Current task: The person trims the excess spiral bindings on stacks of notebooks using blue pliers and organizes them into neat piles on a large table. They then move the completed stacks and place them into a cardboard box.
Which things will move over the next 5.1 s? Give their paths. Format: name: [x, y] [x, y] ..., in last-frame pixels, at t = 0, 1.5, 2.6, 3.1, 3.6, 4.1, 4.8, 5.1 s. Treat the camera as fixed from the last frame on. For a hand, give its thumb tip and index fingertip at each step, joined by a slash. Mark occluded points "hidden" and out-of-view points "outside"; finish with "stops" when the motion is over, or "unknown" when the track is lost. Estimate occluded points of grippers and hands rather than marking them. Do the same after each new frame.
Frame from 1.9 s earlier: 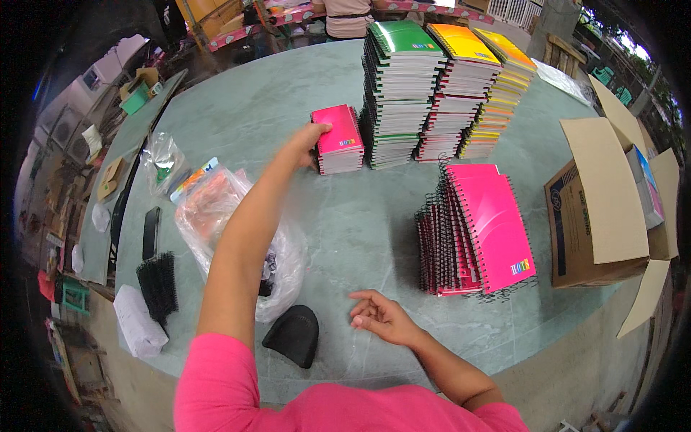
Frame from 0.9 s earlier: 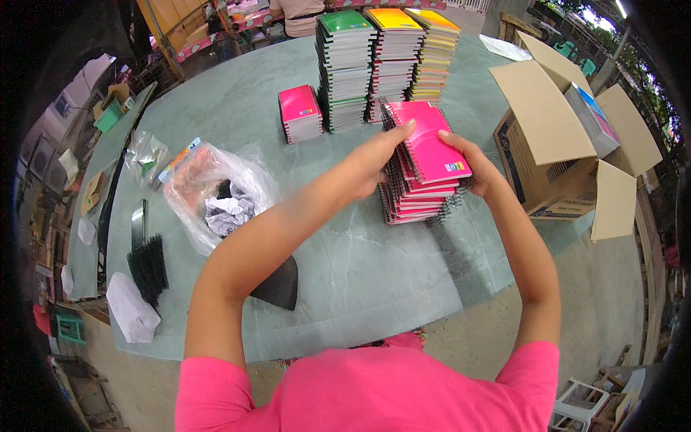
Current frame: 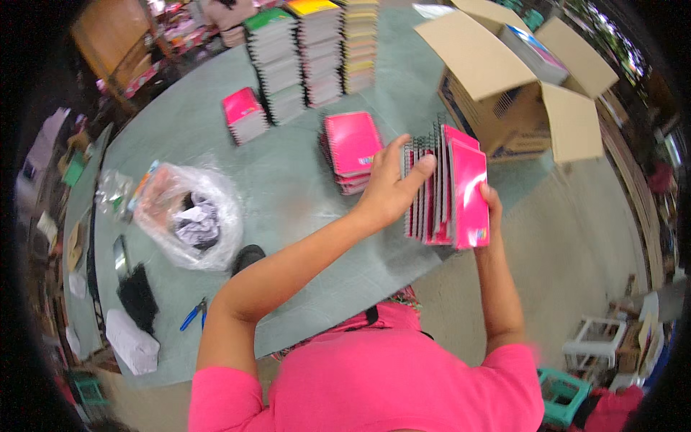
stack of pink spiral notebooks: [446, 189] [457, 250] [291, 267] [245, 203] [251, 210] [246, 214] stops
blue-handled pliers: [198, 311] [198, 311] [200, 326] [171, 281] [176, 235] [186, 237] [184, 229] [182, 226]
left hand: [432, 157]/[419, 151] [459, 188]/[470, 225] [217, 326]/[197, 300] [183, 294]/[175, 277] [180, 246]/[170, 222] [183, 248]/[178, 233] [180, 242]/[178, 228] [179, 236]/[175, 219]
right hand: [485, 187]/[458, 178] [422, 284]/[485, 249] [319, 231]/[293, 242] [268, 162]/[244, 183] [268, 170]/[252, 187] [262, 176]/[249, 193] [257, 177]/[250, 190] [254, 178]/[247, 191]

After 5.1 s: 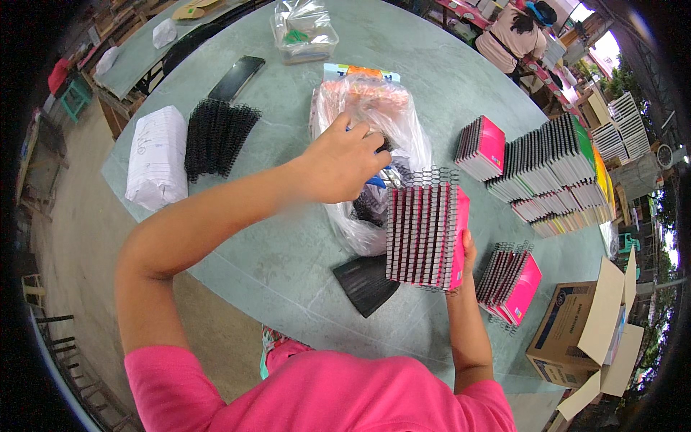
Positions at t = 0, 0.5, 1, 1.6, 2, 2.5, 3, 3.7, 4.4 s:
blue-handled pliers: [379, 178] [379, 175] [376, 172] [381, 172] [388, 171] [387, 163] [389, 169] [383, 175] [383, 161]
left hand: [358, 174]/[376, 160] [357, 170]/[378, 154] [354, 168]/[369, 156] [357, 172]/[375, 155] [365, 171]/[386, 153] [362, 166]/[382, 147] [363, 171]/[377, 155] [370, 188]/[367, 173] [387, 185]/[387, 169]

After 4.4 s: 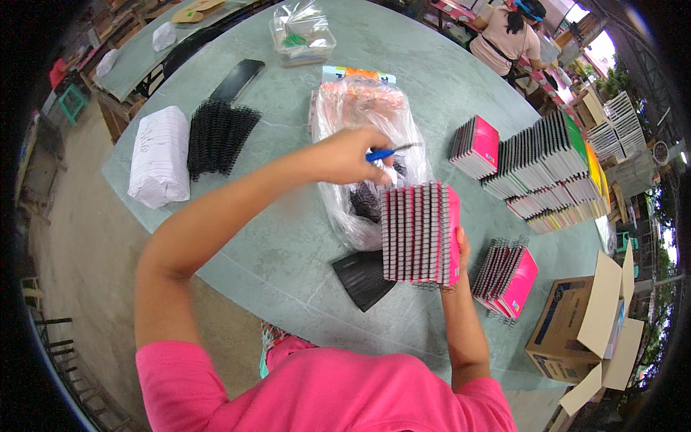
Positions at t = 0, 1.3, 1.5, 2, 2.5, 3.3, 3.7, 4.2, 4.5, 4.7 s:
stack of pink spiral notebooks: [420, 234] [431, 249] [433, 252] [432, 257] [432, 255] [431, 255] stops
blue-handled pliers: [381, 154] [375, 228] [383, 210] [379, 237] [381, 240] [387, 238] [382, 243] [401, 222] [391, 243] [395, 242]
left hand: [385, 180]/[385, 165] [388, 211]/[386, 239] [383, 226]/[368, 222] [397, 217]/[387, 244] [404, 218]/[390, 242] [403, 226]/[384, 228] [401, 222]/[383, 246] [402, 233]/[380, 222] [409, 221]/[396, 253] [415, 223]/[400, 253]

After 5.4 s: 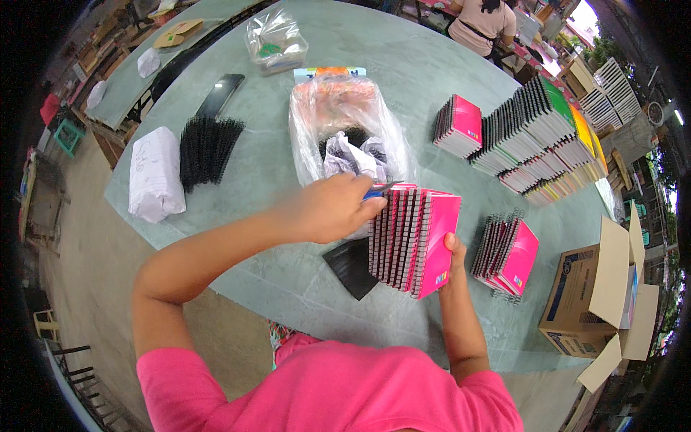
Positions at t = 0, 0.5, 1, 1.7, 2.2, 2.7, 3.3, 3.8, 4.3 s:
stack of pink spiral notebooks: [414, 240] [413, 241] [411, 247] [425, 279] [450, 286] [451, 298] [443, 286] [439, 290] [443, 295]
blue-handled pliers: [374, 193] [387, 204] [396, 222] [252, 237] [276, 249] stops
left hand: [384, 201]/[367, 199] [391, 208]/[372, 200] [399, 226]/[382, 228] [312, 265]/[320, 229] [425, 303]/[477, 270] [413, 323]/[444, 247] [431, 244]/[446, 254] [430, 243]/[441, 253] [429, 266]/[427, 265]

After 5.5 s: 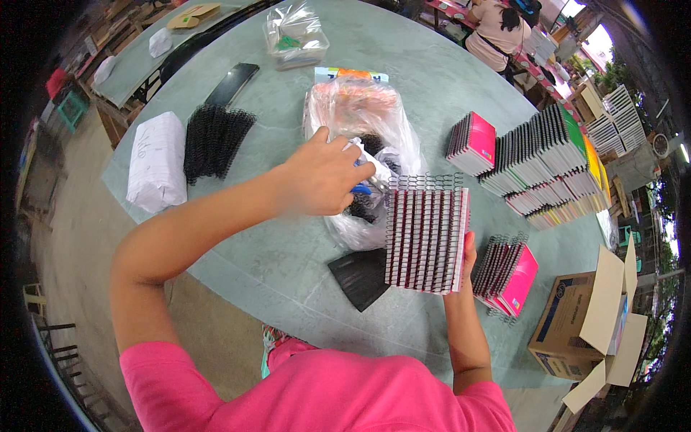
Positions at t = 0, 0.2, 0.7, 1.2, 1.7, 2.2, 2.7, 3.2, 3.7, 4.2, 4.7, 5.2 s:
stack of pink spiral notebooks: [426, 238] [424, 235] [421, 231] [418, 229] [416, 228] [417, 227] [415, 228] [414, 228] stops
blue-handled pliers: [364, 187] [362, 184] [358, 182] [365, 175] [367, 173] [372, 166] [366, 165] [374, 175] [372, 162] [382, 168] [380, 161] [381, 171]
left hand: [344, 190]/[363, 170] [345, 187]/[363, 167] [338, 174]/[347, 164] [343, 173]/[357, 162] [347, 167]/[361, 155] [350, 159]/[363, 148] [347, 165]/[358, 151] [353, 170]/[361, 161] [350, 162]/[364, 149] [359, 164]/[378, 150] [354, 161]/[373, 146] [357, 171]/[369, 157]
right hand: [474, 232]/[440, 216] [472, 229]/[438, 213] [467, 225]/[436, 212] [462, 223]/[431, 210] stops

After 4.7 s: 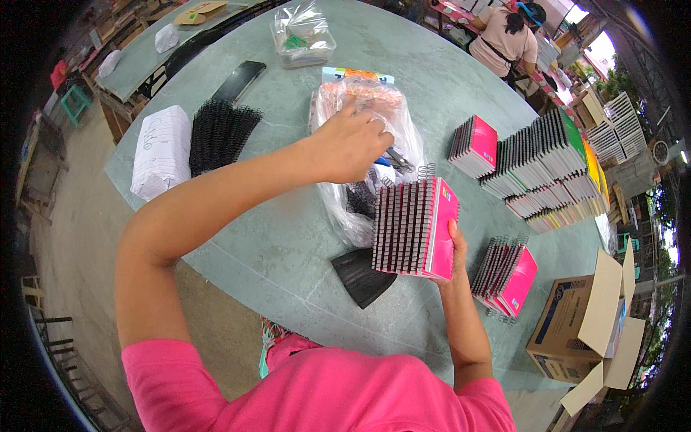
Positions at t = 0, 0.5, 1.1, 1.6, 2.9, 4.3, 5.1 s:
stack of pink spiral notebooks: [415, 227] [413, 229] [411, 232] [417, 239] [437, 254] [433, 251] [429, 254]
blue-handled pliers: [385, 159] [387, 169] [389, 172] [392, 150] [366, 230] [366, 230] [382, 239]
left hand: [360, 159]/[378, 145] [362, 169]/[375, 156] [368, 176]/[373, 161] [401, 181]/[398, 170] [395, 220]/[381, 232] [404, 218]/[388, 223] [411, 228]/[393, 231]
right hand: [454, 220]/[426, 214] [450, 221]/[424, 214] [450, 223]/[422, 216] [462, 230]/[431, 217] [484, 252]/[452, 227] [475, 253]/[445, 230] [472, 254]/[438, 229]

